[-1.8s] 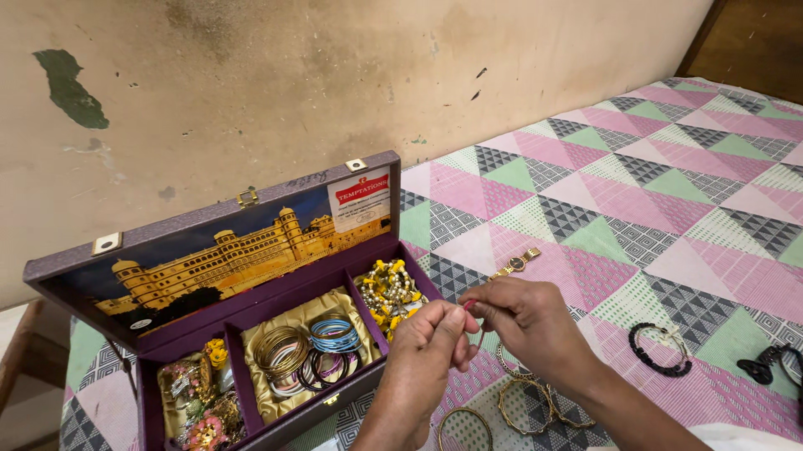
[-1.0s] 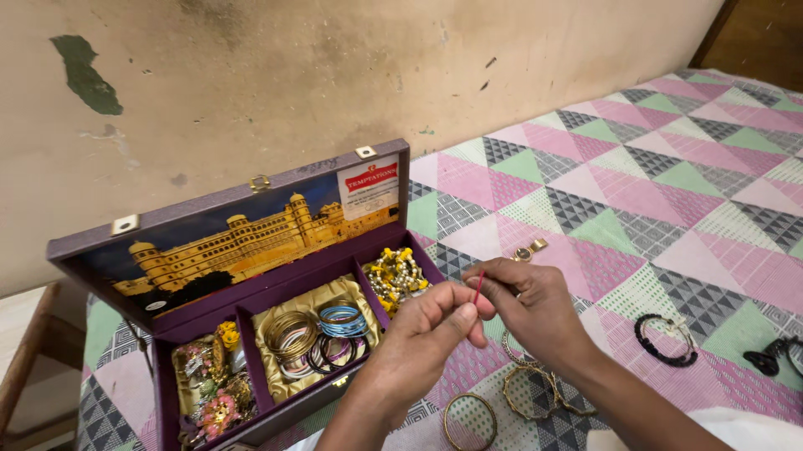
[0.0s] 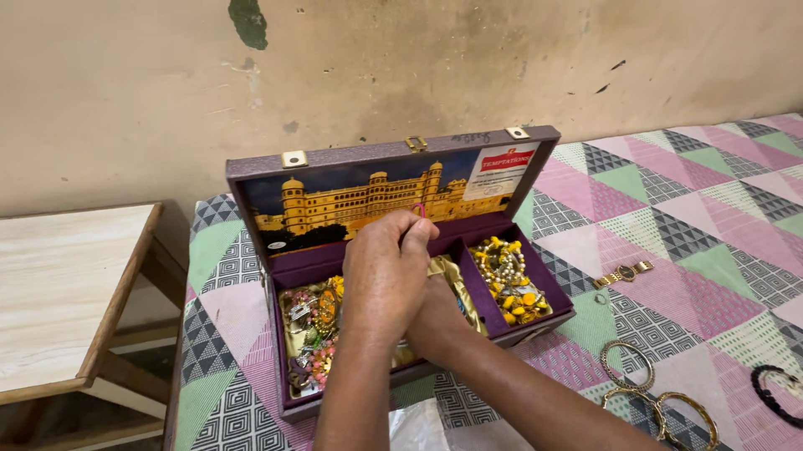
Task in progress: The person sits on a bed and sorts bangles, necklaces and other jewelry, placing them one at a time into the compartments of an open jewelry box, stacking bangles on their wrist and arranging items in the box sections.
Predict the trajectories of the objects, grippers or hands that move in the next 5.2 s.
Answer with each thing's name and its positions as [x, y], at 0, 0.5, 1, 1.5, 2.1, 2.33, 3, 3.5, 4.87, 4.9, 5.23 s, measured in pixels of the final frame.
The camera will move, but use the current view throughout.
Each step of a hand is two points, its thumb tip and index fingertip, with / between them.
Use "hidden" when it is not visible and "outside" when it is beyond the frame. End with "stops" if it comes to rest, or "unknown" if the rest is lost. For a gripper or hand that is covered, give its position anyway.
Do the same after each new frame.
thin pink bangle: [420, 215] [468, 238] [493, 263] [480, 262] [440, 292] hidden hidden hidden hidden hidden hidden
stack of thin gold bangles: [469, 329] [484, 347] [494, 433] [501, 436] [504, 424] [506, 427] [524, 447] stops
bunch of shiny gold bangles: hidden hidden hidden hidden hidden hidden [563, 362] [581, 362] hidden hidden hidden
left hand: [424, 224]/[428, 231] [478, 249]/[472, 258] [500, 272]/[493, 285] [489, 274]/[489, 285] [419, 275]/[424, 284] [434, 294]/[428, 288] [568, 349]/[567, 363] [583, 348]/[587, 364] [538, 359]/[534, 365] [536, 356]/[533, 362] [541, 301]/[540, 333]
right hand: [390, 306]/[390, 304] [503, 382]/[499, 365] outside outside/[511, 447] [521, 416]/[515, 409] [521, 409]/[519, 408] [578, 338]/[557, 333] [586, 339]/[565, 332] [543, 389]/[533, 385] [543, 389]/[534, 386] [571, 355]/[563, 353]

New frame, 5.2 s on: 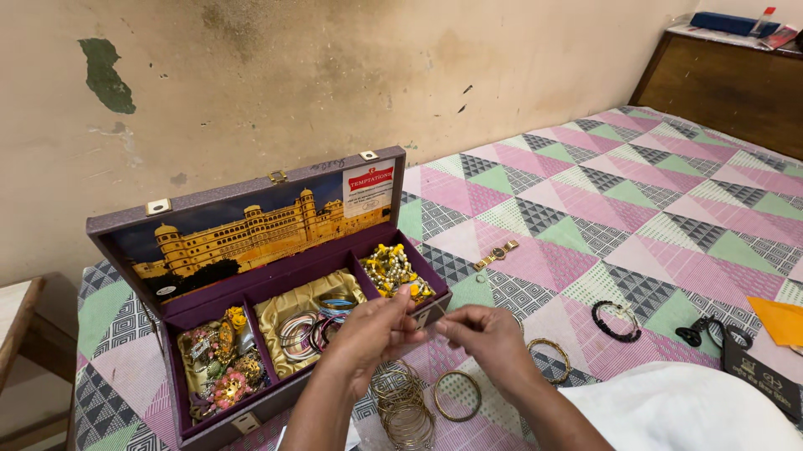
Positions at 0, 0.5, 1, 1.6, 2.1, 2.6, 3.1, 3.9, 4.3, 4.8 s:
bunch of shiny gold bangles: hidden [414, 310] [410, 300] [398, 300] [397, 300] [397, 302] [397, 304] [411, 323] [419, 333] [393, 303]
thin gold bangle: hidden hidden hidden hidden hidden hidden [422, 361] [434, 349] [452, 336] [423, 307]
left hand: [404, 288]/[412, 315] [410, 294]/[418, 307] [404, 291]/[411, 292] [395, 279]/[408, 289] [393, 276]/[405, 290] [394, 278]/[405, 296] [393, 279]/[406, 295] [403, 292]/[411, 320] [419, 299]/[430, 313] [391, 282]/[404, 291]
right hand: [441, 327]/[438, 328] [419, 328]/[420, 320] [422, 337]/[420, 326] [422, 385]/[412, 372] [406, 413]/[406, 406] [406, 412]/[409, 406] [427, 358]/[426, 362] [451, 322]/[447, 327] [463, 307]/[450, 306] [435, 314]/[435, 300]

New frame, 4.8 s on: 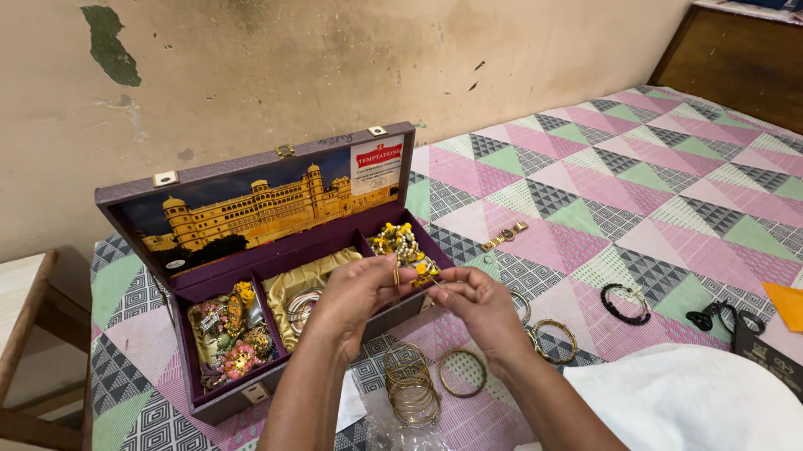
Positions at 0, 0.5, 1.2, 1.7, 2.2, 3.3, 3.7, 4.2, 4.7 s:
bunch of shiny gold bangles: [397, 278] [401, 283] [397, 275] [392, 269] [393, 266] [370, 331] [502, 202] [528, 122] [371, 292]
thin gold bangle: [427, 283] [439, 270] hidden hidden hidden hidden hidden hidden hidden
thin gold bangle: hidden hidden hidden hidden [408, 396] [424, 332] [552, 183] hidden hidden
left hand: [394, 257]/[408, 266] [395, 262]/[406, 275] [381, 246]/[401, 260] [377, 241]/[397, 256] [378, 237]/[399, 251] [356, 298]/[370, 307] [490, 130]/[517, 173] unknown
right hand: [438, 290]/[439, 277] [451, 279]/[451, 271] [433, 307]/[430, 303] [412, 389]/[416, 386] [414, 385]/[411, 376] [430, 324]/[425, 324] [583, 178]/[559, 176] [693, 143]/[620, 137] [449, 312]/[441, 310]

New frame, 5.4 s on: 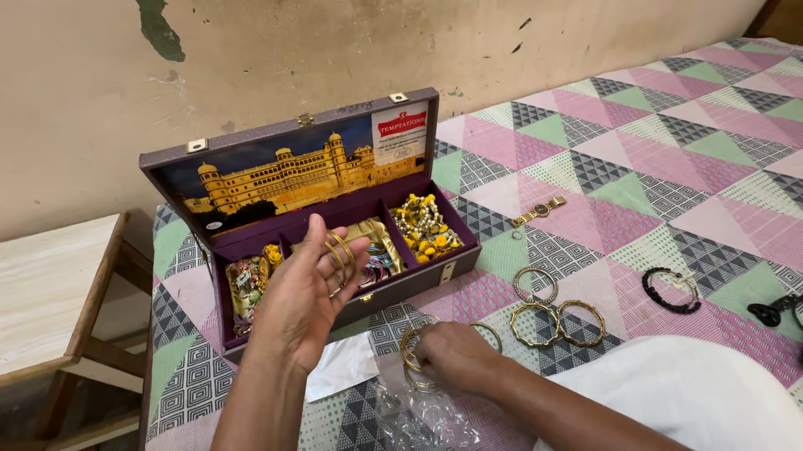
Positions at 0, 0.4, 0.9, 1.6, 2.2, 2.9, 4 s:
bunch of shiny gold bangles: [338, 261] [356, 270] [378, 279] [372, 274] [370, 274] [374, 280] [241, 263]
thin gold bangle: hidden hidden hidden hidden [422, 334] [398, 309] hidden
left hand: [311, 218]/[350, 230] [327, 232]/[369, 246] [340, 235]/[393, 256] [320, 233]/[383, 248] [317, 234]/[379, 247] [324, 236]/[385, 258] [175, 220]/[229, 239]
right hand: [426, 371]/[427, 365] [429, 340]/[428, 335] [414, 288]/[415, 285] [430, 369]/[431, 364] [427, 365]/[428, 363] [401, 298]/[397, 288] [373, 282]/[370, 275]

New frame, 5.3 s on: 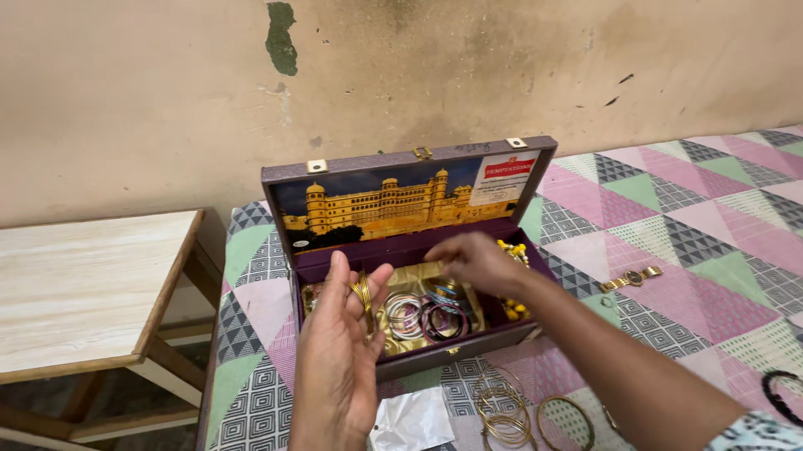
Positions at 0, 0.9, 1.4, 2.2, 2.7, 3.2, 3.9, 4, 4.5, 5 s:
bunch of shiny gold bangles: [364, 302] [406, 314] [407, 310] [430, 303] [400, 296] [404, 298] [407, 303] [407, 303] [419, 307] [446, 317]
left hand: [331, 254]/[357, 276] [386, 261]/[416, 278] [387, 258]/[413, 273] [385, 259]/[431, 263] [361, 258]/[387, 295] [369, 254]/[411, 272] [371, 264]/[395, 291] [372, 262]/[397, 294] [383, 263]/[400, 283] [413, 269]/[445, 280]
right hand: [442, 274]/[430, 261] [443, 285]/[450, 283] [444, 285]/[451, 290] [450, 301]/[445, 303] [450, 276]/[451, 273] [449, 299]/[448, 293] [459, 299]/[457, 296] [459, 296]/[457, 294] [459, 265]/[454, 267] [478, 313]/[466, 307]

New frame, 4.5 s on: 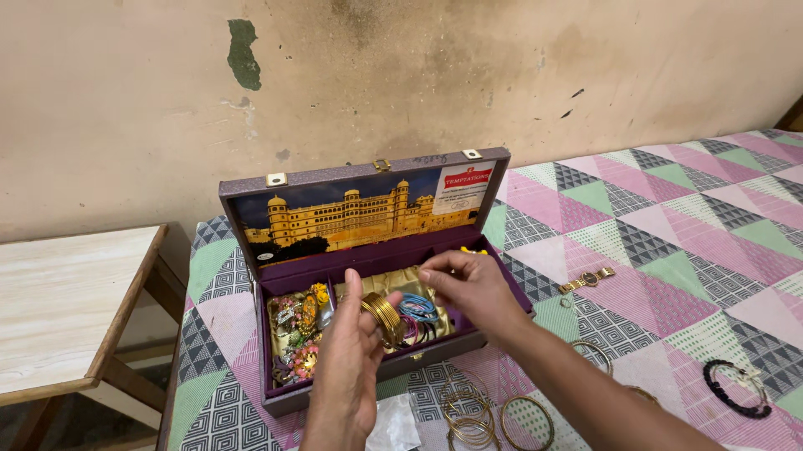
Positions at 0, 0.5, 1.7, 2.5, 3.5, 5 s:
bunch of shiny gold bangles: [384, 318] [410, 327] [469, 351] [426, 340] [424, 338] [444, 333]
few thin gold bangles: hidden hidden hidden [471, 403] [479, 337] hidden
left hand: [347, 277]/[366, 296] [376, 281]/[409, 290] [444, 317]/[477, 341] [437, 333]/[447, 331] [408, 295]/[437, 319] [390, 292]/[452, 310]
right hand: [424, 276]/[420, 278] [441, 322]/[430, 316] [456, 393]/[438, 323] [480, 417]/[475, 408] [490, 356]/[487, 352] [462, 410]/[470, 401]

